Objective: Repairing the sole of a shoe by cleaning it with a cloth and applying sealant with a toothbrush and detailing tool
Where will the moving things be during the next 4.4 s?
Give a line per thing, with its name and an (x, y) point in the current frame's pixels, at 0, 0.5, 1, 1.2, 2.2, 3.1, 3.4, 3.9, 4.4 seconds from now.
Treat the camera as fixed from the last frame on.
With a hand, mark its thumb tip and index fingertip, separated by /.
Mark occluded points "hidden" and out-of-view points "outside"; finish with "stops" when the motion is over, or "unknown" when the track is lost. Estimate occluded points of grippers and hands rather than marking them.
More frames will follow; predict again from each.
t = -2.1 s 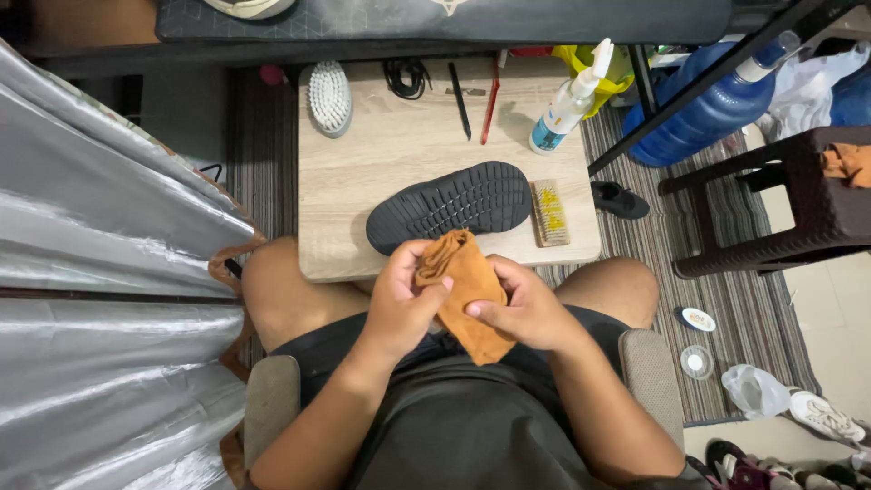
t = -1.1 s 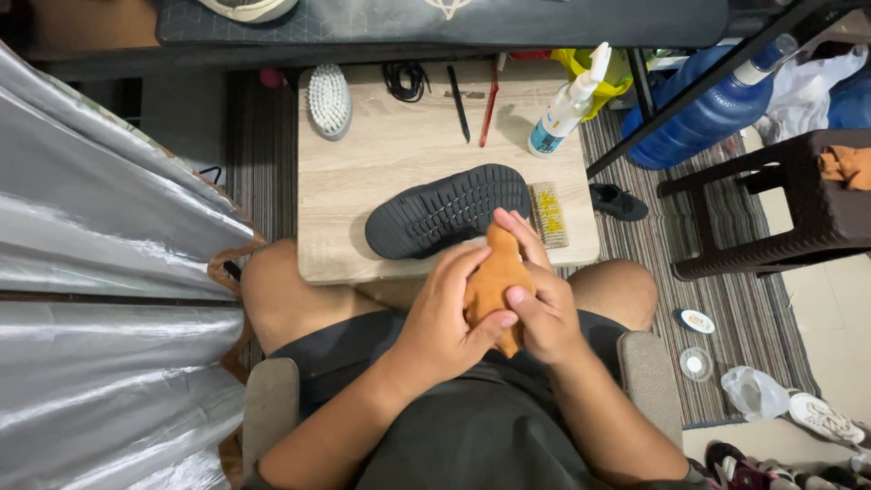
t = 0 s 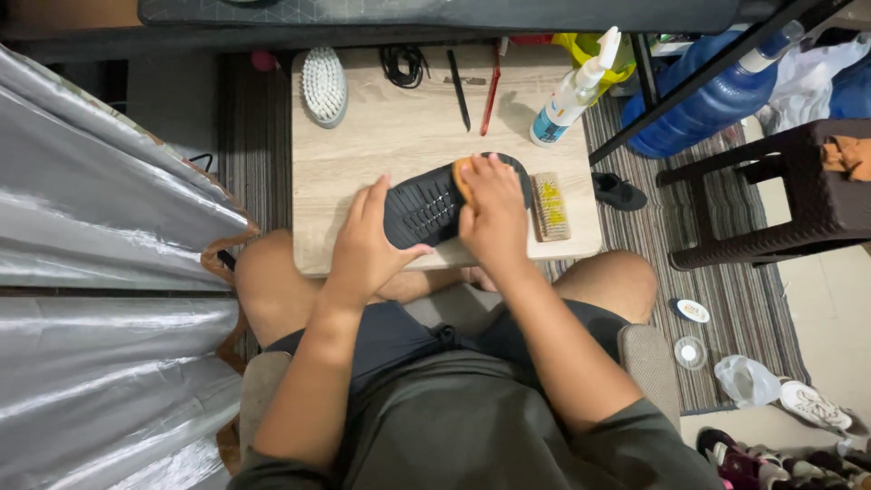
orange cloth: (467, 178) (444, 237) (460, 206) (438, 272) (483, 231) stops
black shoe: (446, 203) (454, 200) (454, 202) (446, 189) (427, 169) (399, 169) (402, 171) (402, 172) (385, 187)
left hand: (432, 251)/(387, 174) (422, 255)/(399, 187) (418, 252)/(391, 190) (417, 240)/(379, 179) (399, 230)/(343, 212) (386, 241)/(353, 176) (389, 239)/(357, 182) (371, 241)/(347, 181) (353, 253)/(319, 192)
right hand: (475, 202)/(460, 172) (461, 242)/(437, 241) (435, 226)/(415, 231) (454, 270)/(434, 276) (477, 247)/(494, 212) (481, 146)/(491, 139) (456, 109)/(473, 98) (480, 120)/(480, 117) (470, 106)/(462, 102)

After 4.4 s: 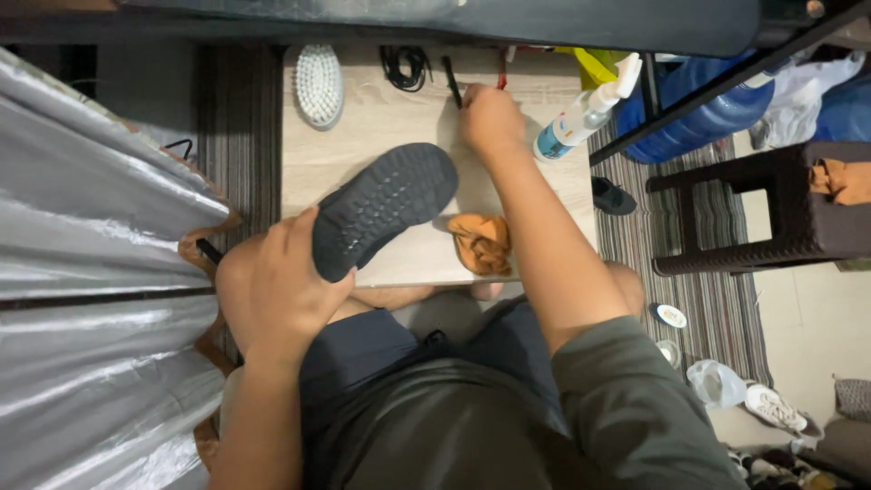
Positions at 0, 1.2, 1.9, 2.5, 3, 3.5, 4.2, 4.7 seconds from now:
orange cloth: (482, 242) (366, 113) (384, 117) stops
black shoe: (384, 206) (399, 219) (438, 203) (442, 192) (451, 177) stops
red toothbrush: (502, 72) (502, 72) (502, 86) (496, 167) (484, 215) (459, 221) (451, 224) (439, 195)
left hand: (347, 272)/(312, 208) (365, 277)/(345, 208) (388, 255)/(388, 184) (405, 247)/(387, 174) (420, 236)/(397, 159) (420, 228)/(408, 159) (421, 219)/(407, 162) (422, 219)/(405, 164)
right hand: (473, 115)/(464, 108) (364, 152)/(367, 125) (490, 115)/(507, 112) (510, 214)/(514, 204) (496, 261)/(490, 221) (465, 273)/(455, 239) (466, 282)/(458, 244) (451, 256)/(444, 210)

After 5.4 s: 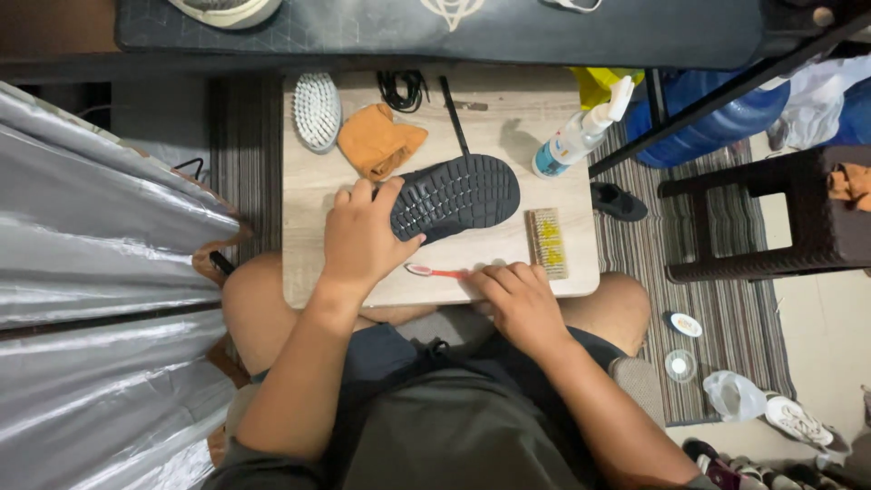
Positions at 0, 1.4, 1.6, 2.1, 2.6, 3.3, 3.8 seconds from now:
wooden brush with yellow bristles: (546, 242) (580, 202) (576, 197) (573, 204) stops
white spray bottle with blue label: (574, 137) (574, 137) (574, 137) (573, 136) (554, 207) (467, 285) (467, 285)
left hand: (415, 236)/(398, 183) (412, 238)/(395, 182) (410, 238)/(395, 182) (413, 240)/(395, 182) (415, 243)/(384, 178) (406, 252)/(385, 187) (404, 250)/(386, 185)
right hand: (483, 292)/(467, 278) (565, 224)/(607, 194) (554, 215)/(600, 187) (554, 127)/(623, 87) (536, 191)/(565, 138) (442, 250)/(440, 232) (439, 251)/(439, 234)

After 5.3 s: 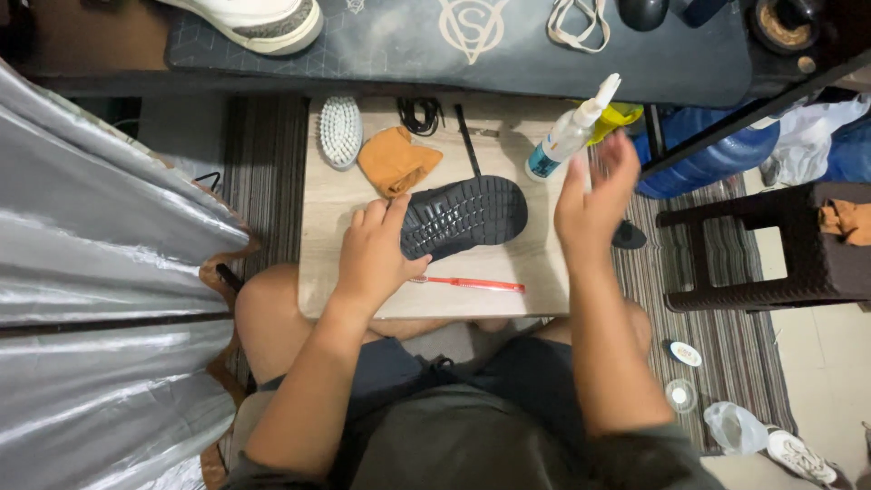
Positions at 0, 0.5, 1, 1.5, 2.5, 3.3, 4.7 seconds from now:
red toothbrush: (470, 283) (463, 289) (471, 238) (460, 240) (463, 252) stops
right hand: (576, 161)/(623, 136) (482, 302)/(480, 291) (500, 276)/(487, 243) (484, 293)/(471, 268) (486, 309)/(479, 277) (480, 307)/(471, 265) (475, 299)/(466, 259)

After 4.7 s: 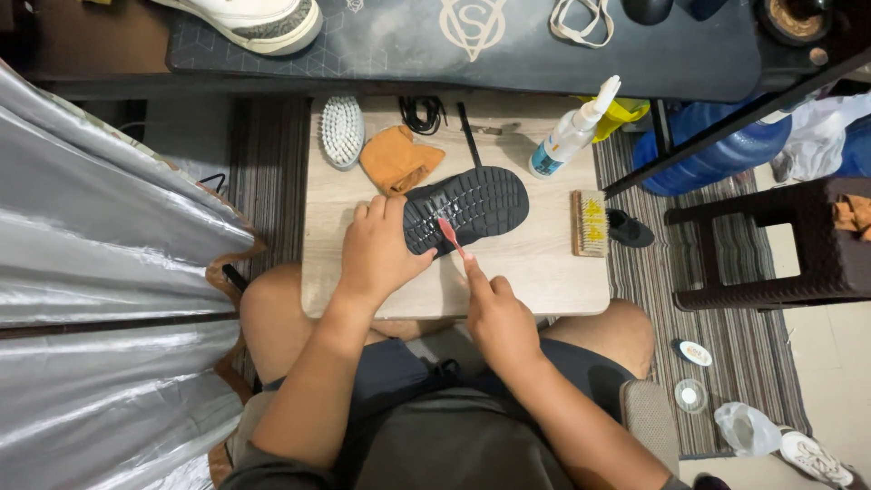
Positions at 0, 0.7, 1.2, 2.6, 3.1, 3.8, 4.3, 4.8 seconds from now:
red toothbrush: (459, 249) (456, 247) (457, 245) (453, 222) (458, 236) (464, 243) (460, 236) (452, 218)
right hand: (477, 298)/(469, 258) (477, 296)/(468, 256) (478, 296)/(468, 256) (472, 266)/(463, 229) (474, 285)/(468, 243) (479, 289)/(473, 250) (477, 282)/(470, 246) (469, 263)/(462, 223)

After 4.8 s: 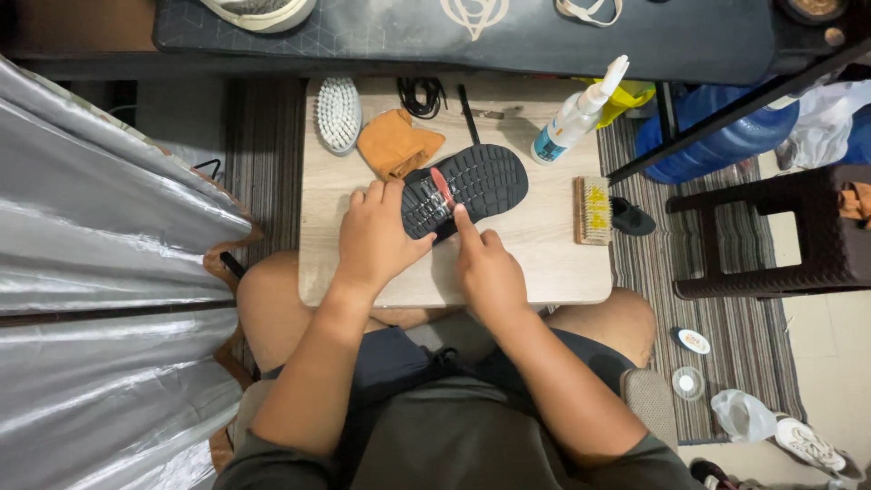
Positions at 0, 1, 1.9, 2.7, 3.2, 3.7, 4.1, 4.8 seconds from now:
red toothbrush: (452, 203) (450, 203) (438, 196) (442, 205) (455, 224) (438, 197) (458, 231) (434, 190)
right hand: (469, 249)/(462, 208) (464, 249)/(458, 209) (457, 244)/(447, 200) (462, 257)/(453, 211) (475, 280)/(466, 234) (460, 246)/(446, 202) (481, 285)/(470, 241) (455, 238)/(443, 196)

